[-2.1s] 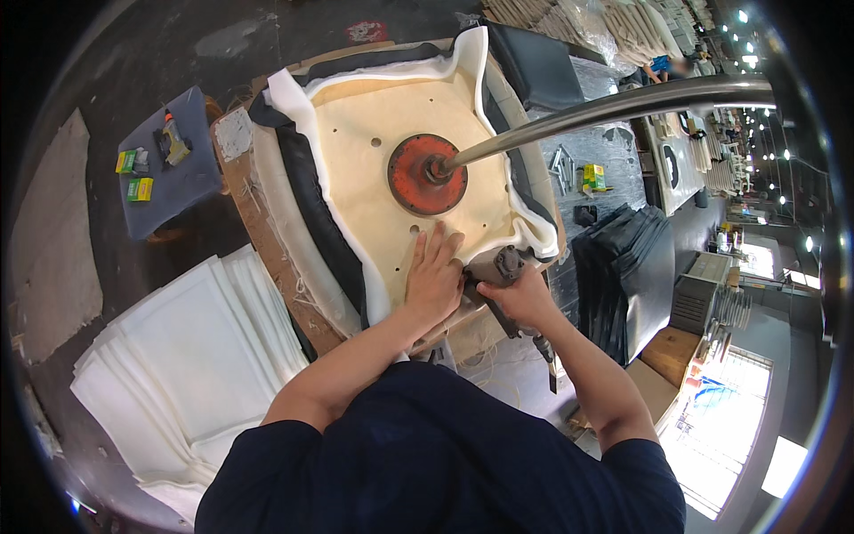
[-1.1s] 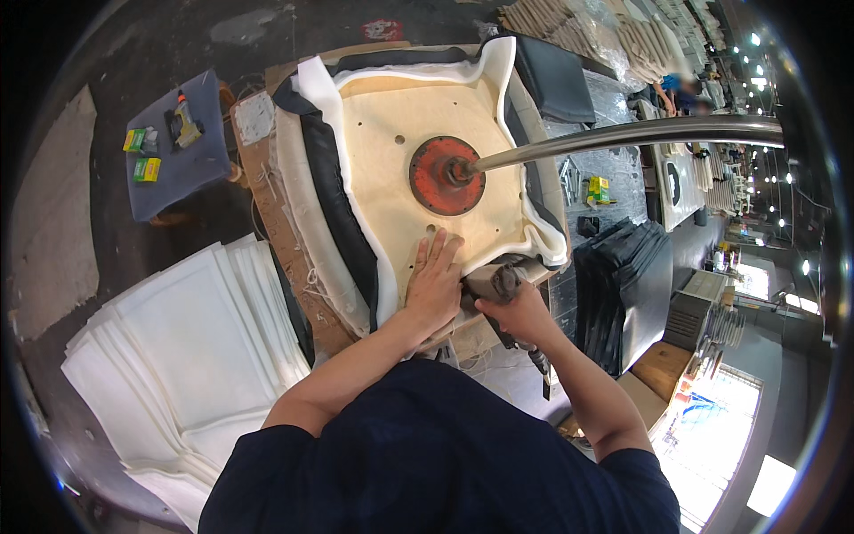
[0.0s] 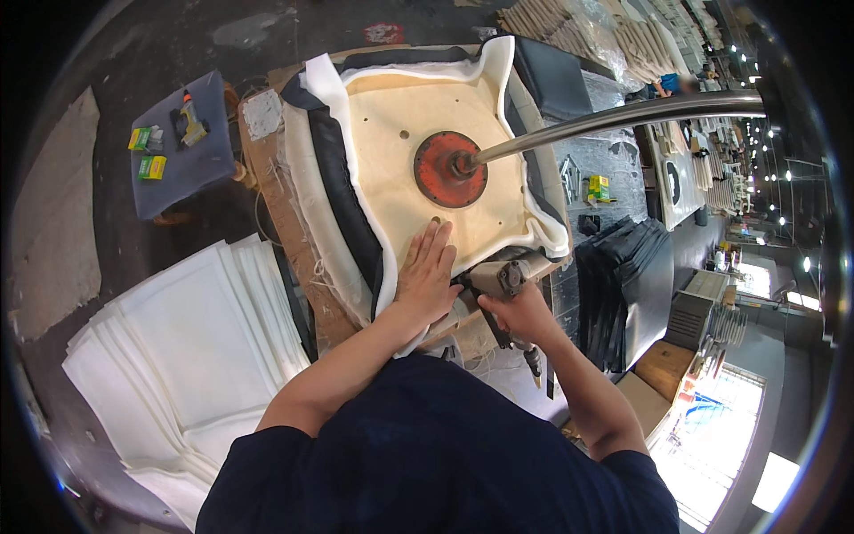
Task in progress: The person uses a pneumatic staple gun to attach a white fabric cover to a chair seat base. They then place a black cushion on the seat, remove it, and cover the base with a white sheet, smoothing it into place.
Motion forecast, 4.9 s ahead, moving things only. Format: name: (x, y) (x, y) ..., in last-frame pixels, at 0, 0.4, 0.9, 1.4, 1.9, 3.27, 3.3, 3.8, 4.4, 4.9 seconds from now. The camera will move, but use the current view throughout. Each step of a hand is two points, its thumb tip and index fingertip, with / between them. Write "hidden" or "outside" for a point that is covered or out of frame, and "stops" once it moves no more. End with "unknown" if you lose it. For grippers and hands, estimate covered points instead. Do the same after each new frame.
grey pneumatic staple gun: (500, 286) (493, 287) (485, 279) (561, 244) (542, 340) (522, 316) (523, 311) (527, 291) (528, 289) (526, 275)
black padded seat with plywood base: (432, 191) (431, 194) (436, 192) (446, 201) (437, 201) (440, 199) (439, 200) (439, 196) (443, 196) (435, 194)
padded swivel seat mould on board: (311, 211) (311, 211) (304, 206) (417, 317) (529, 278) (581, 204) stops
left hand: (455, 284)/(451, 249) (451, 285)/(450, 251) (387, 240)/(385, 227) (311, 247)/(313, 233) (388, 260)/(379, 257) (485, 287)/(477, 284) (486, 285)/(478, 283) (492, 279)/(487, 277) (493, 278)/(488, 277) (432, 304)/(424, 292)
right hand: (479, 302)/(487, 295) (470, 302)/(478, 293) (470, 295)/(484, 259) (546, 249)/(568, 217) (523, 347)/(532, 329) (507, 323)/(510, 318) (508, 318)/(511, 315) (510, 292)/(515, 301) (510, 291)/(514, 294) (508, 282)/(516, 277)

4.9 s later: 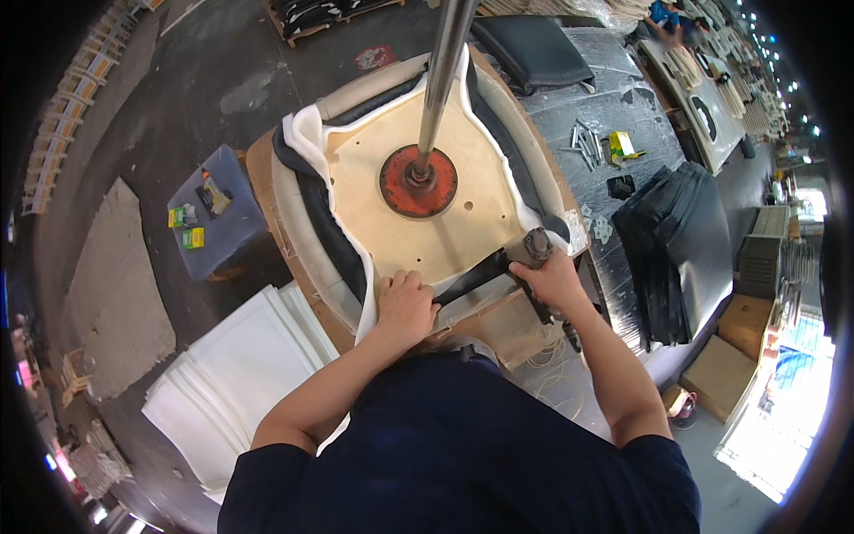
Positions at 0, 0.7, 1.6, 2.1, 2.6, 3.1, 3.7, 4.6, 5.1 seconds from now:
grey pneumatic staple gun: (531, 256) (544, 250) (487, 289) (538, 277) (534, 260) (536, 258) (528, 267) (515, 270) (508, 274)
left hand: (440, 306)/(431, 296) (451, 293)/(443, 293) (458, 287)/(450, 292) (495, 264)/(487, 247) (500, 257)/(496, 252) (496, 268)/(489, 255) (494, 269)/(490, 262) (483, 270)/(479, 258) (473, 271)/(470, 260)
right hand: (511, 268)/(524, 261) (524, 263)/(538, 252) (464, 300)/(477, 284) (517, 284)/(524, 282) (515, 269)/(531, 270) (517, 268)/(527, 260) (506, 273)/(522, 258) (495, 282)/(510, 268) (487, 286)/(501, 272)

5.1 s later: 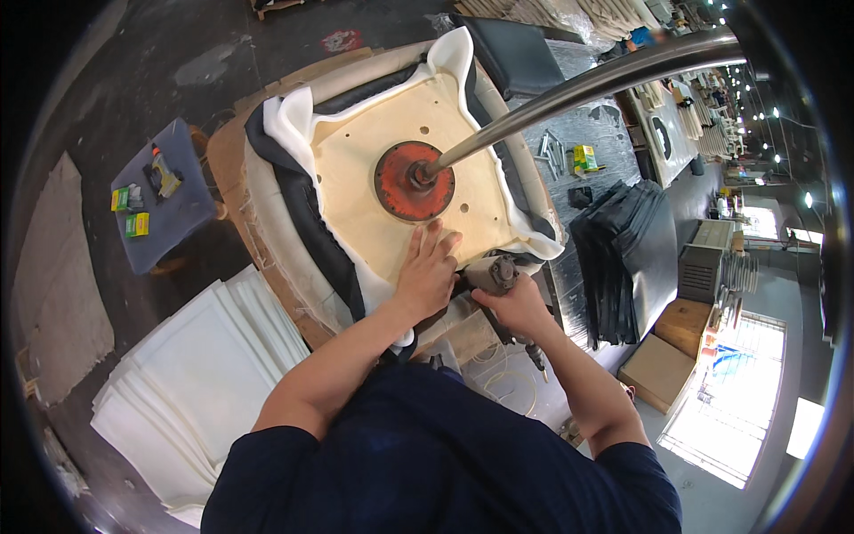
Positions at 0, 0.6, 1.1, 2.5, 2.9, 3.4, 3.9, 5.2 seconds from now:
grey pneumatic staple gun: (492, 282) (488, 283) (484, 285) (516, 258) (511, 259) (572, 302) (562, 228) (560, 213)
left hand: (453, 277)/(450, 265) (445, 273)/(444, 265) (439, 263)/(442, 261) (445, 340)/(465, 300) (435, 338)/(455, 301) (440, 325)/(443, 284) (463, 318)/(458, 266) (494, 264)/(474, 245)
right hand: (473, 293)/(484, 279) (469, 299)/(476, 286) (463, 300)/(472, 292) (495, 268)/(506, 271) (489, 268)/(502, 272) (558, 296)/(559, 295) (555, 222)/(557, 221) (517, 179)/(511, 185)

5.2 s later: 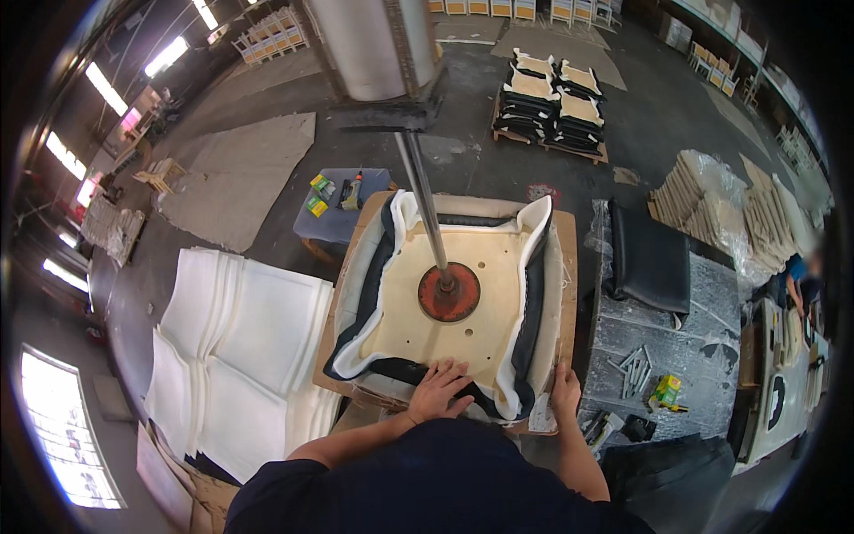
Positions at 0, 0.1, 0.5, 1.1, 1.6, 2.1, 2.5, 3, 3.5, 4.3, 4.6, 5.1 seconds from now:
black padded seat with plywood base: (446, 304) (446, 304) (444, 307) (445, 301) (442, 309) (464, 306) (469, 353) (567, 284) (541, 342) (506, 325) (502, 327) (496, 332)
padded swivel seat mould on board: (552, 310) (552, 308) (552, 316) (418, 290) stops
left hand: (473, 400)/(473, 377) (472, 397)/(471, 375) (469, 395)/(470, 377) (455, 395)/(459, 383) (428, 414)/(442, 381) (413, 380)/(431, 347) (385, 426)/(375, 410) (456, 454)/(353, 344) (467, 265)/(459, 255) (454, 220)/(438, 229) (448, 229)/(434, 238) (434, 235)/(420, 246)
right hand: (560, 360)/(560, 369) (559, 359)/(561, 368) (558, 359)/(570, 360) (510, 391)/(526, 401) (496, 404)/(505, 419) (482, 405)/(491, 446) (644, 288)/(619, 271) (769, 324)/(739, 280) (645, 312)/(649, 317) (464, 277)/(474, 254) (515, 247)/(528, 241) (565, 239)/(573, 250)

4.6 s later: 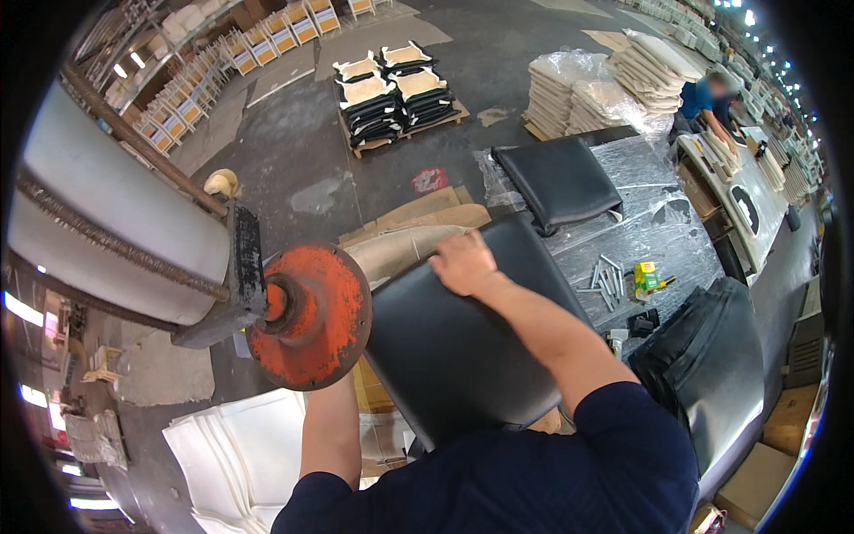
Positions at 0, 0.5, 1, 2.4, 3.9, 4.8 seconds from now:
black padded seat with plywood base: (467, 334) (466, 333) (482, 342) (471, 373) (536, 461) (690, 520)
left hand: (364, 279)/(357, 293) (355, 291)/(350, 306) (381, 362)/(364, 350) (392, 375)/(363, 366) (325, 377)/(346, 356) (464, 286)/(478, 277)
right hand: (433, 259)/(441, 243) (475, 219)/(488, 222) (573, 317)/(580, 292) (554, 309)/(566, 284) (742, 341)/(703, 320) (714, 382)/(716, 366)

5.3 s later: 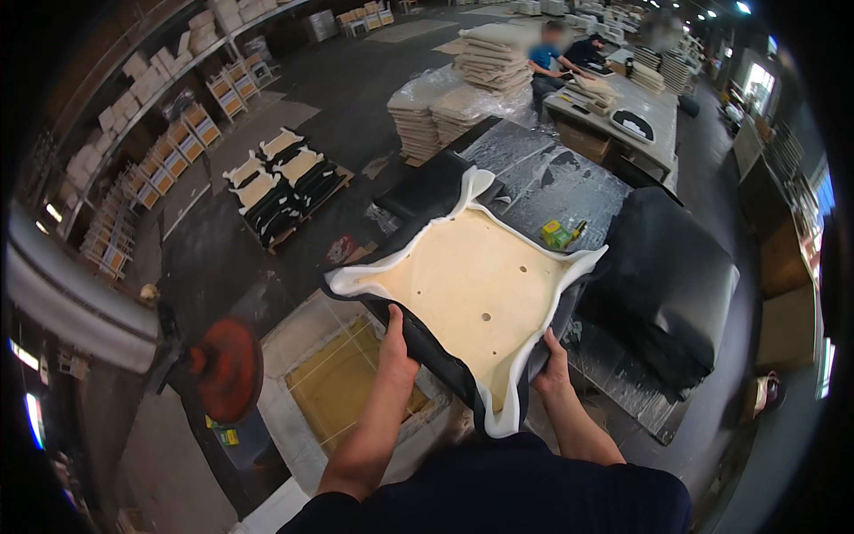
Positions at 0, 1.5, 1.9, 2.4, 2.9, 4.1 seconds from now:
black padded seat with plywood base: (470, 288) (442, 196) (439, 193) (447, 190) (440, 189) (440, 189)
padded swivel seat mould on board: (347, 384) (351, 383) (347, 375) (342, 371) (369, 379) (369, 379)
left hand: (391, 301)/(411, 300) (425, 299)/(425, 298) (424, 299)/(424, 300) (425, 301)/(425, 301) (425, 291)/(423, 284) unknown
right hand: (546, 327)/(528, 321) (468, 209)/(471, 210) (466, 205)/(469, 205) (471, 205)/(475, 209) (513, 301)/(524, 302) (678, 352)/(680, 354)

